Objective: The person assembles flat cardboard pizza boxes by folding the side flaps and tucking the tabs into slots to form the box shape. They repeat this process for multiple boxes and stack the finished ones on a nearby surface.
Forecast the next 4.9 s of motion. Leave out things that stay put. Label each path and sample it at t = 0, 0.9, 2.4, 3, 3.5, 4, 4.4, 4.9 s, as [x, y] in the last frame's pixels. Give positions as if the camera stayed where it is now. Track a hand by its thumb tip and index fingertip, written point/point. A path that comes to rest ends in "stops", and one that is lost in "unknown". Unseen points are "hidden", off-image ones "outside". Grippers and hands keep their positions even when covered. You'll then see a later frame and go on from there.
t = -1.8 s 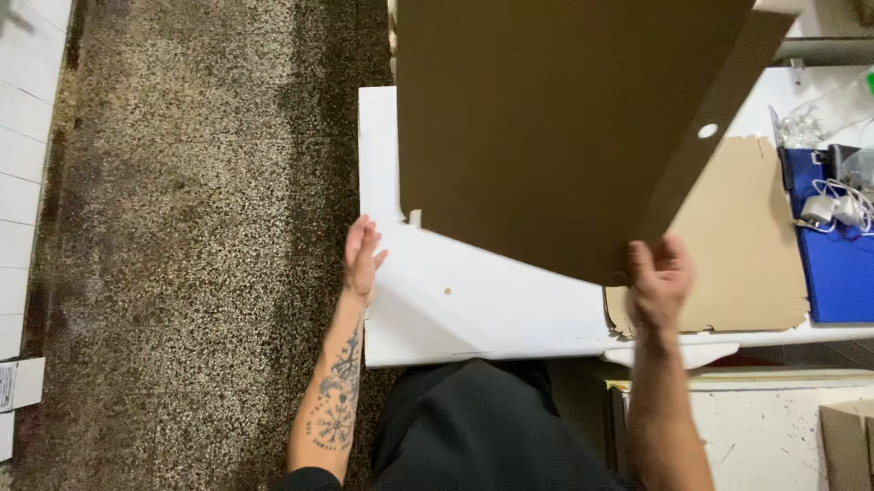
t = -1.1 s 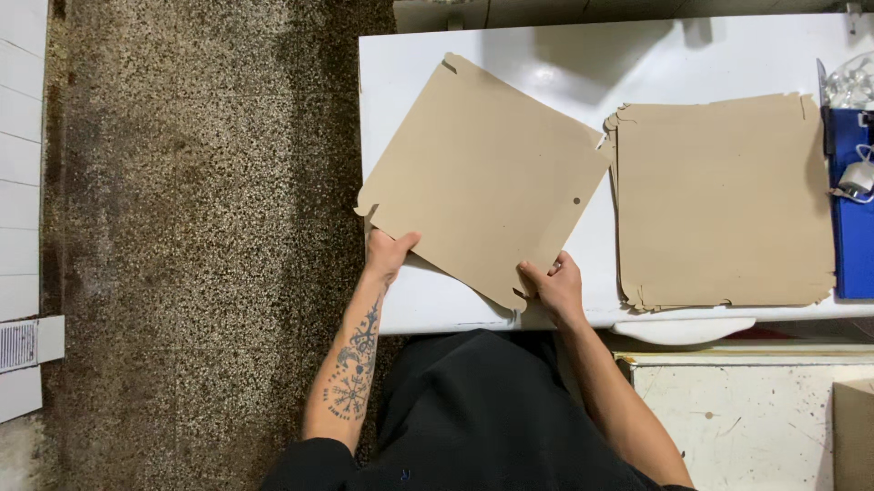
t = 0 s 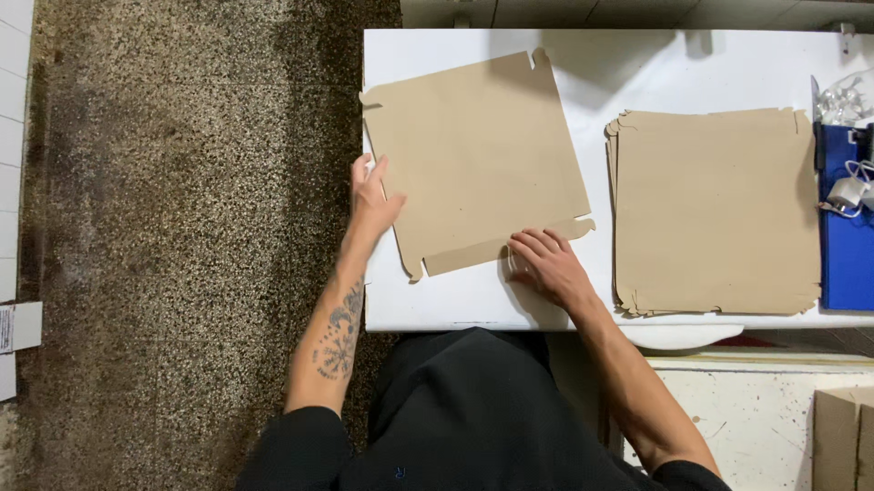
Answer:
brown cardboard pizza box blank: [475, 164] [495, 223] [498, 187] [497, 187] [496, 187] [496, 189] [496, 188] [515, 188]
left hand: [403, 198]/[383, 159] [434, 332]/[446, 305] [463, 291]/[471, 262] [488, 304]/[495, 269] [478, 298]/[456, 260] [501, 297]/[511, 270] [510, 273]/[509, 269] [517, 272]/[521, 276]
right hand: [512, 273]/[508, 243] [505, 328]/[495, 312] [482, 304]/[484, 274] [499, 304]/[508, 273] [534, 295]/[548, 271] [561, 293]/[553, 267] [579, 293]/[573, 280] [568, 299]/[549, 268]

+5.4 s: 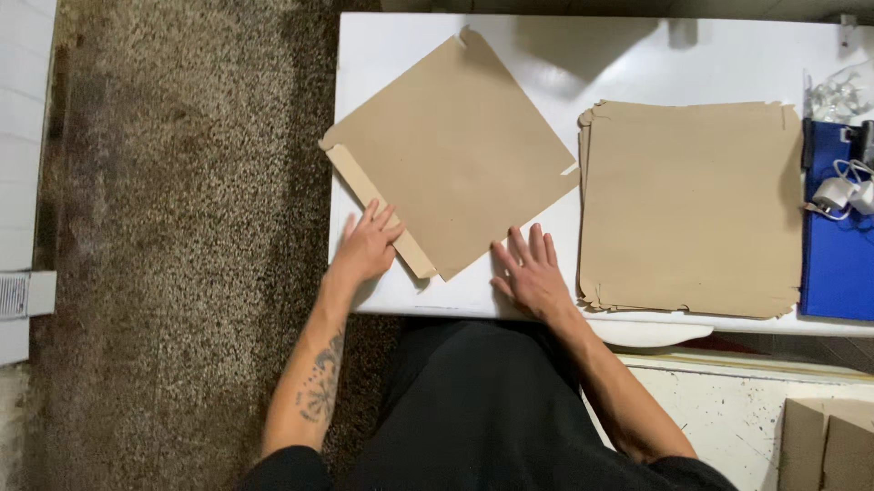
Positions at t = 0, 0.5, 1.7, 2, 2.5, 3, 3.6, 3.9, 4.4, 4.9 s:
brown cardboard pizza box blank: [449, 157] [447, 196] [465, 191] [465, 191] [470, 186] [472, 191] [470, 193] [470, 192] [469, 191] [455, 175]
left hand: [387, 250]/[403, 228] [423, 314]/[410, 253] [399, 262]/[384, 246] [431, 271]/[443, 266] [382, 261]/[385, 248] [468, 285]/[485, 280] [468, 295]/[495, 286] [470, 302]/[492, 281] [468, 285]/[467, 283] [406, 246]/[405, 252]
right hand: [491, 279]/[493, 243] [456, 319]/[447, 284] [513, 273]/[514, 256] [479, 294]/[462, 280] [528, 294]/[511, 281] [537, 303]/[524, 293] [531, 300]/[527, 295] [528, 312]/[516, 300] [519, 312]/[503, 287] [513, 294]/[507, 260]

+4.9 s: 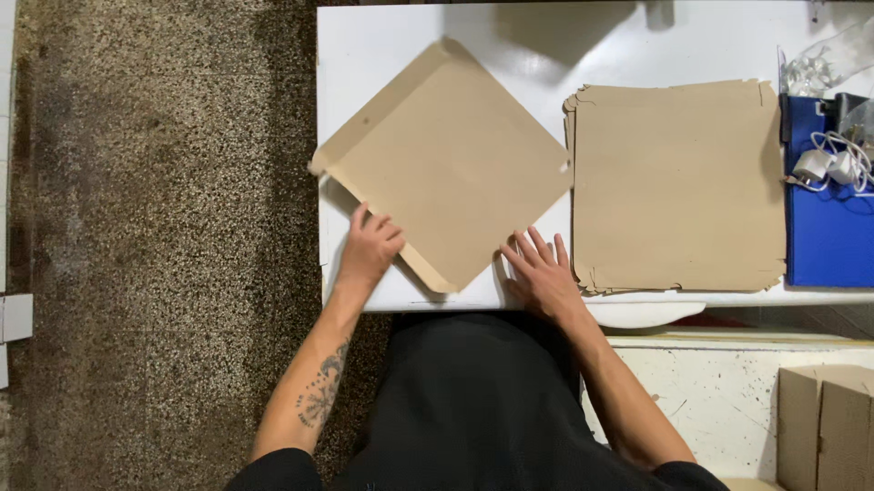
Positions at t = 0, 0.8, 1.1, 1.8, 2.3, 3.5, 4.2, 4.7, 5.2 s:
brown cardboard pizza box blank: [444, 166] [441, 184] [455, 201] [445, 176] [445, 175] [452, 170] stops
left hand: [399, 241]/[398, 247] [411, 313]/[403, 267] [409, 317]/[412, 271] [395, 255]/[387, 251] [385, 257]/[379, 255] [467, 249]/[466, 250] [473, 292]/[501, 269] [472, 292]/[501, 267] [475, 283]/[478, 262]
right hand: [508, 283]/[500, 249] [458, 314]/[447, 266] [466, 307]/[455, 284] [494, 250]/[503, 255] [513, 253]/[496, 241] [544, 257]/[532, 248] [532, 275]/[534, 265] [525, 288]/[516, 275] [554, 274]/[541, 253]

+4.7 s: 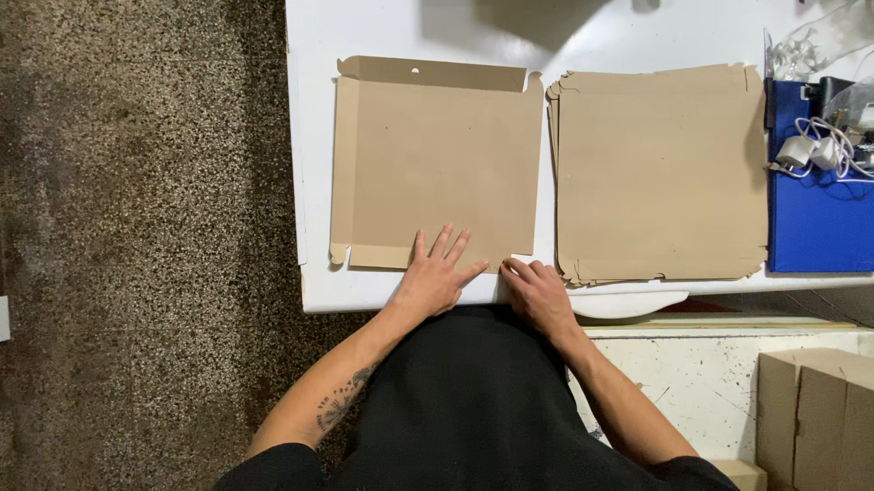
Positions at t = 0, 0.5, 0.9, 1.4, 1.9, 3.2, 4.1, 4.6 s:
brown cardboard pizza box blank: [436, 165] [435, 165] [396, 159] [432, 155] [442, 194] [433, 189] stops
left hand: [456, 289]/[486, 263] [460, 279]/[462, 257] [433, 241]/[412, 199] [382, 224]/[386, 211] [392, 316]/[390, 269] [410, 290]/[414, 285] [383, 296]/[381, 275] [425, 295]/[425, 266]
right hand: [510, 283]/[501, 270] [540, 268]/[526, 247] [514, 267]/[490, 234] [467, 307]/[453, 250] [489, 305]/[487, 271] [449, 298]/[436, 282] [505, 299]/[490, 277] [463, 302]/[451, 275]

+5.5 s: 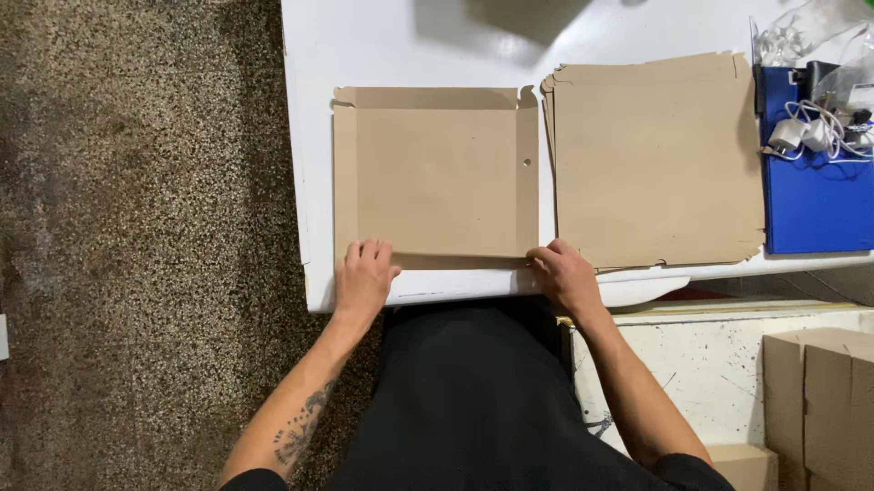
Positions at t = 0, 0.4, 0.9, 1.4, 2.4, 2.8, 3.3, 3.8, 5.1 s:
brown cardboard pizza box blank: [437, 179] [435, 183] [436, 184] [436, 182] [428, 152] [423, 136] [431, 124] [428, 124] [436, 124]
left hand: [398, 271]/[386, 250] [452, 283]/[463, 270] [448, 282]/[463, 272] [444, 273]/[453, 263] [341, 265]/[346, 228] [363, 253]/[366, 248] [392, 242]/[387, 242] [395, 238]/[389, 241] [394, 236]/[392, 236]
right hand: [532, 263]/[529, 258] [518, 283]/[520, 272] [518, 279]/[512, 270] [523, 270]/[514, 261] [519, 246]/[513, 224] [478, 235]/[490, 198] [417, 229]/[420, 227] [418, 227]/[421, 226] [409, 222]/[403, 227]

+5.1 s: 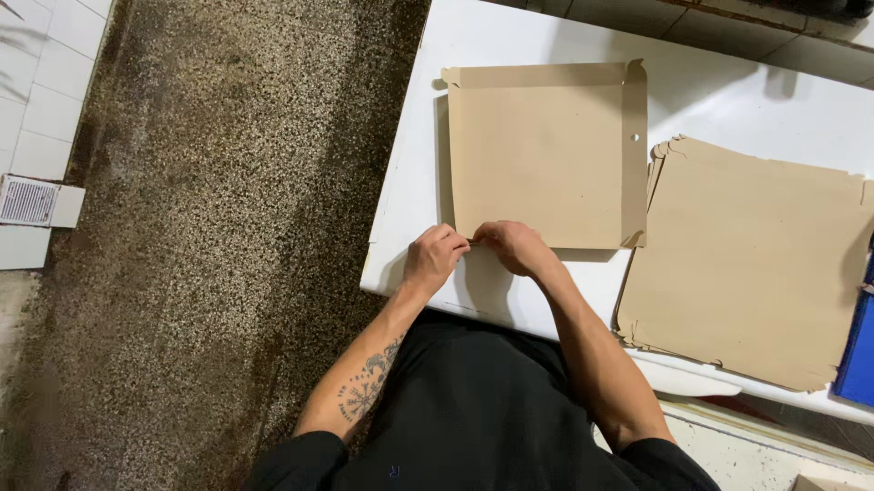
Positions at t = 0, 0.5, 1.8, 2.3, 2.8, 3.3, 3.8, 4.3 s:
left hand: [467, 249]/[465, 248] [464, 249]/[458, 239] [440, 250]/[444, 248] [439, 252]/[441, 250] [434, 256]/[443, 255] [438, 256]/[443, 259] [462, 252]/[458, 254] [466, 250]/[464, 251]
right hand: [485, 240]/[478, 242] [485, 243]/[475, 245] [483, 250]/[476, 246] [468, 249]/[468, 247] [476, 253]/[469, 251] [469, 258]/[466, 252] [495, 252]/[498, 249] [501, 254]/[497, 247]

